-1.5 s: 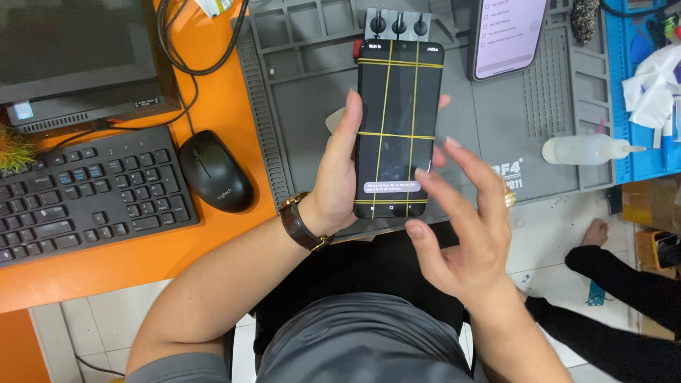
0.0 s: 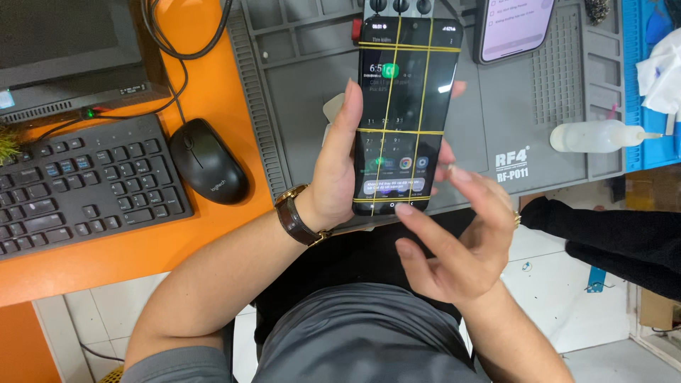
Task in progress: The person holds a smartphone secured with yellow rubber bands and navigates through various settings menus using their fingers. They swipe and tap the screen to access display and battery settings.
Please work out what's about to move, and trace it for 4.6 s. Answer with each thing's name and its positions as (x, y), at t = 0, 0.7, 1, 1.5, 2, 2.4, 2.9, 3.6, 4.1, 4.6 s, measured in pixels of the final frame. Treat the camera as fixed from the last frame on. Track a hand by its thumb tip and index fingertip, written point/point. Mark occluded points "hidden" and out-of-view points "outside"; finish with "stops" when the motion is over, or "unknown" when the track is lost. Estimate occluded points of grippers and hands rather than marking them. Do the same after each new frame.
black smartphone with yellow rubber bands: (403, 117) (429, 145) (439, 156) (431, 143) (421, 132) (415, 127) (414, 128) (361, 81) (342, 80) (343, 81)
left hand: (349, 85)/(456, 92) (390, 112)/(466, 137) (404, 126)/(457, 187) (388, 110)/(454, 152) (376, 99)/(448, 145) (370, 96)/(455, 127) (368, 94)/(454, 121) (301, 38)/(409, 40) (280, 38)/(376, 38) (278, 32)/(378, 36)
right hand: (408, 241)/(405, 207) (444, 241)/(458, 166) (459, 230)/(477, 143) (417, 270)/(406, 218) (443, 247)/(428, 209) (426, 229)/(423, 193) (417, 260)/(406, 180) (382, 171)/(403, 133) (363, 158)/(398, 127) (378, 161)/(396, 128)

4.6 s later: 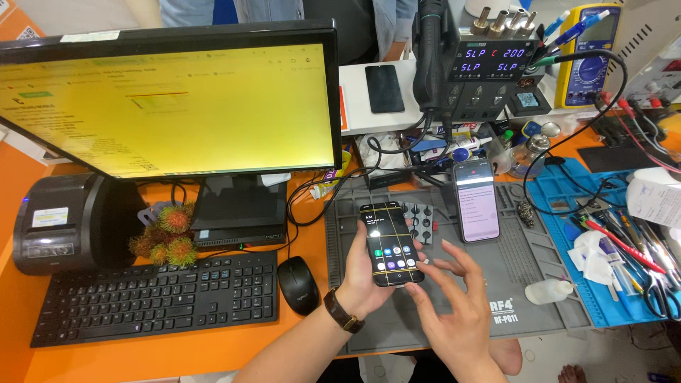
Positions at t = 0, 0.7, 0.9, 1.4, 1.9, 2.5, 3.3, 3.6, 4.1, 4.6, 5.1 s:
black smartphone with yellow rubber bands: (390, 244) (392, 239) (392, 239) (399, 245) (405, 249) (424, 270) (424, 274) stops
left hand: (360, 218)/(410, 224) (363, 219)/(416, 217) (364, 220)/(417, 219) (372, 224)/(427, 224) (377, 228)/(430, 226) (399, 248)/(440, 253) (398, 252)/(439, 266) (400, 252)/(444, 268) (398, 253)/(437, 265) (399, 256)/(438, 272) (402, 254)/(452, 268)
right hand: (412, 283)/(422, 265) (403, 288)/(413, 258) (385, 307)/(391, 263) (413, 297)/(417, 261) (412, 293)/(417, 264) (439, 277)/(456, 235) (449, 286)/(466, 241) (439, 288)/(455, 244) (449, 286)/(467, 243) stops

